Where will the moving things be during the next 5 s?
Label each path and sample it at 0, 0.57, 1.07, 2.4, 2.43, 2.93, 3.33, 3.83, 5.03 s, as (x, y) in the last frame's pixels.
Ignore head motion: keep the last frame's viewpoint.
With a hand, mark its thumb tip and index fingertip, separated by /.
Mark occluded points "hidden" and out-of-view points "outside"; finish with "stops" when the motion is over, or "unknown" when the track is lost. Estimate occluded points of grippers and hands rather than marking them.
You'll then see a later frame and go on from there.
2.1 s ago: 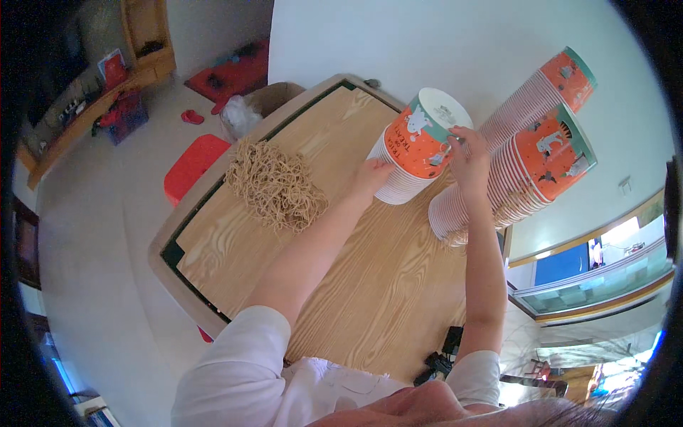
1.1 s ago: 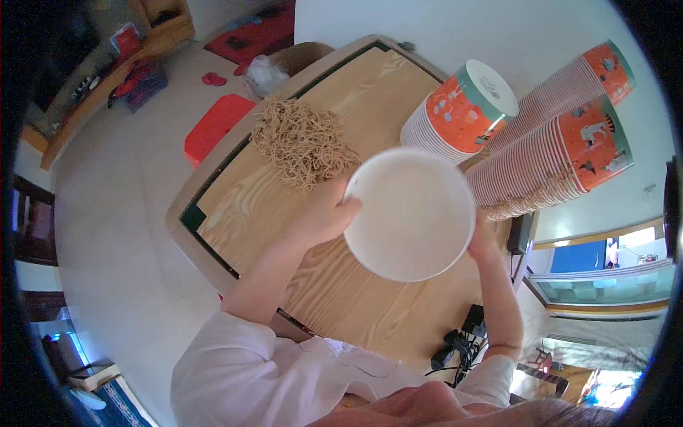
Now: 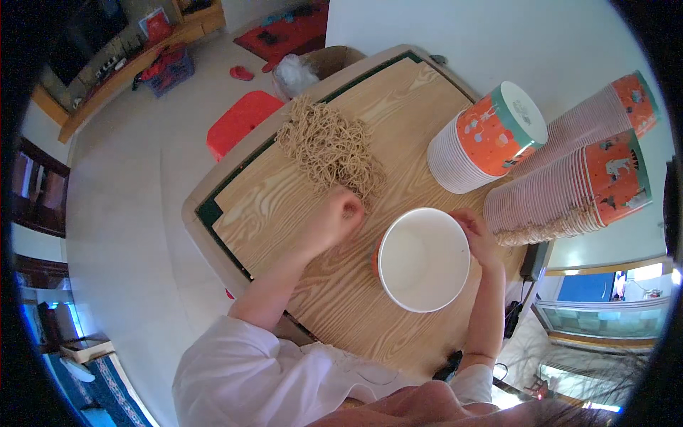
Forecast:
orange and teal paper bucket: (422, 259) (432, 268) (432, 268) (432, 268) (432, 268) (432, 268) (432, 268) (432, 268) (419, 245)
piece of tan twine: hidden (444, 212) (461, 221) (462, 226) (462, 225) (465, 235) (467, 231) (466, 226) (440, 206)
left hand: (357, 210)/(354, 210) (438, 213)/(436, 204) (457, 225)/(455, 212) (458, 237)/(457, 216) (456, 233)/(455, 216) (461, 236)/(458, 228) (460, 231)/(462, 225) (458, 228)/(459, 220) (435, 212)/(434, 204)
right hand: (452, 224)/(447, 214) (459, 247)/(474, 223) (461, 231)/(467, 215) (467, 240)/(472, 228) (470, 240)/(475, 227) (460, 241)/(469, 230) (464, 236)/(470, 231) (463, 232)/(473, 226) (451, 231)/(458, 204)

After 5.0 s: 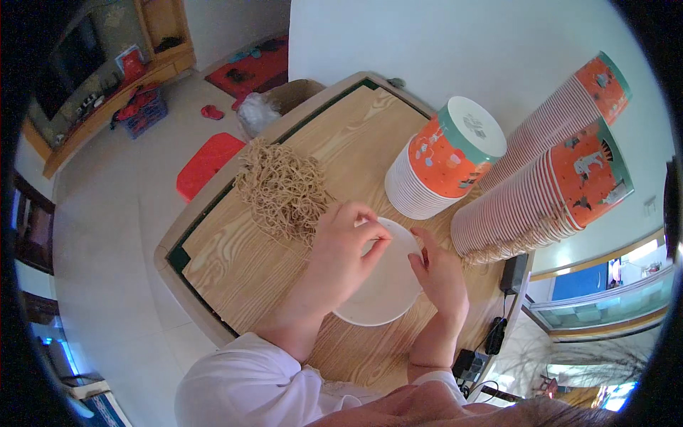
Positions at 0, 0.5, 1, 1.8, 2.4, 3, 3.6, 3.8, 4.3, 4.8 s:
orange and teal paper bucket: (379, 278) (373, 279) (370, 275) (389, 294) (383, 310) (379, 327) (387, 324) stops
piece of tan twine: (388, 239) (382, 234) (390, 230) (423, 257) (388, 267) (400, 271) (402, 266) (403, 267) (405, 265) (403, 260)
left hand: (384, 246)/(382, 238) (378, 242)/(378, 236) (386, 234)/(386, 228) (413, 264)/(419, 257) (389, 269)/(387, 262) (399, 267)/(400, 269) (403, 261)/(405, 267) (402, 261)/(403, 267) (403, 260)/(406, 265) (383, 253)/(385, 259)
right hand: (412, 260)/(417, 232) (418, 264)/(419, 241) (416, 271)/(419, 245) (430, 261)/(433, 241) (430, 245)/(427, 242) (407, 255)/(405, 255) (411, 255)/(404, 241) (412, 262)/(407, 249) (411, 260)/(408, 251) (419, 248)/(424, 250)

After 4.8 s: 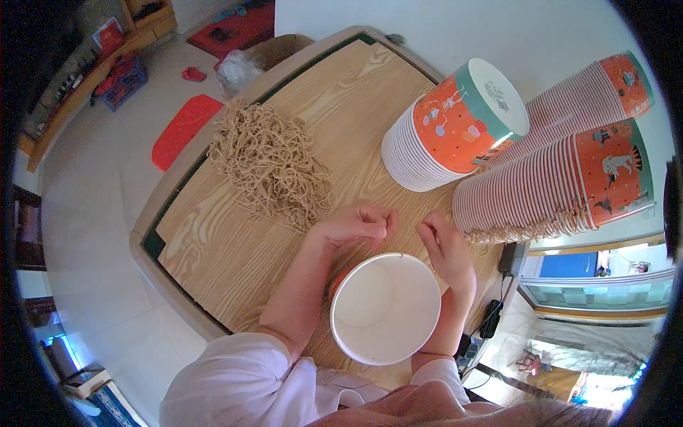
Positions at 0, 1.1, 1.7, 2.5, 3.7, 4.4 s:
left hand: (381, 235)/(382, 240) (398, 229)/(412, 231) (406, 237)/(410, 237) (392, 225)/(394, 222) (395, 226)/(395, 222) (398, 216)/(401, 215)
right hand: (421, 227)/(426, 231) (419, 239)/(420, 238) (414, 236)/(417, 232) (417, 243)/(404, 241) (425, 236)/(413, 241) (416, 232)/(415, 236)

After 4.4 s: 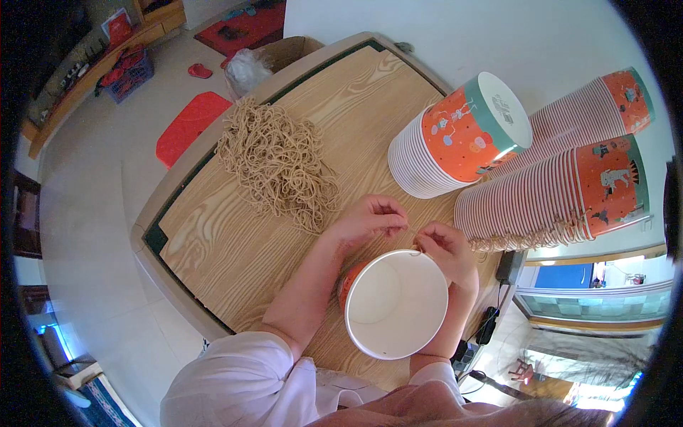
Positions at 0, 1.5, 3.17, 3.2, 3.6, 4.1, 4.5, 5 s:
orange and teal paper bucket: (395, 304) (386, 322) (368, 276) stops
piece of tan twine: (412, 241) (405, 258) (411, 300) (409, 299) (407, 296) (422, 284) (407, 297) (401, 294)
left hand: (402, 221)/(404, 220) (398, 230)/(398, 226) (409, 274)/(406, 266) (407, 272)/(404, 264) (406, 273)/(402, 262) (419, 296)/(430, 274) (410, 276)/(409, 271) (384, 268)/(382, 262)
right hand: (419, 237)/(417, 241) (414, 277)/(406, 268) (431, 275)/(445, 257) (433, 270)/(447, 254) (429, 274)/(435, 264) (424, 286)/(433, 279) (427, 279)/(439, 270) (417, 260)/(420, 250)

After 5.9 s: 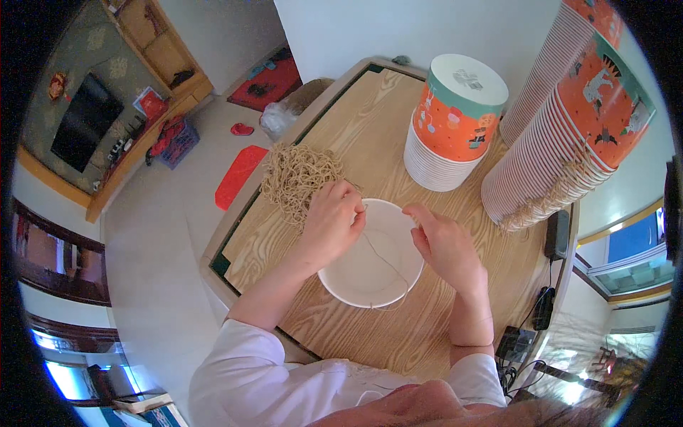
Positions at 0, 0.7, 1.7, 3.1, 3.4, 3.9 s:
orange and teal paper bucket: (371, 254) (370, 257) (377, 282) (386, 297) (393, 302) (386, 298)
piece of tan twine: (388, 264) (384, 270) (378, 290) (379, 282) (383, 293) (388, 283)
left hand: (358, 215)/(356, 211) (359, 217)/(358, 209) (387, 241)/(383, 235) (387, 240)/(394, 235) (387, 249)/(387, 244) (382, 220)/(392, 226)

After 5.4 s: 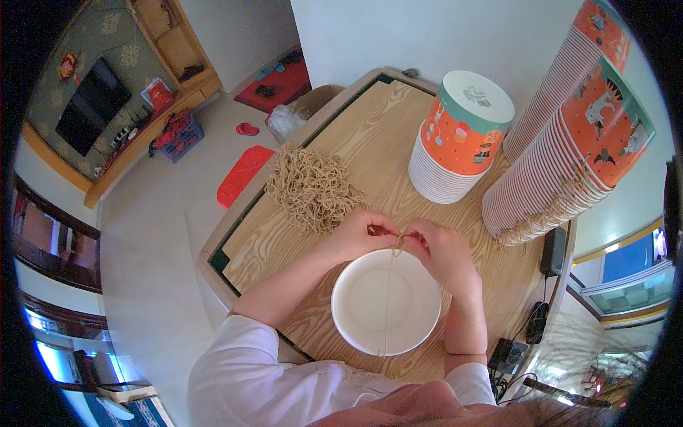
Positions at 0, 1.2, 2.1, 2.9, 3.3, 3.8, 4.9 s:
orange and teal paper bucket: (386, 302) (388, 301) (388, 301) (388, 300) (388, 307) (398, 323) (396, 319)
piece of tan twine: (387, 290) (392, 287) (393, 288) (393, 290) (388, 298) (409, 301) (393, 309)
left hand: (396, 242)/(396, 237) (393, 225)/(399, 231) (398, 233)/(400, 232) (372, 218)/(374, 219) (371, 237)/(373, 228) (374, 286)/(379, 263) (380, 258)/(384, 261)
right hand: (409, 241)/(413, 236) (411, 241)/(411, 234) (413, 234)/(413, 226) (399, 251)/(396, 243) (390, 259)/(385, 241) (393, 258)/(392, 249) (394, 262)/(391, 252)

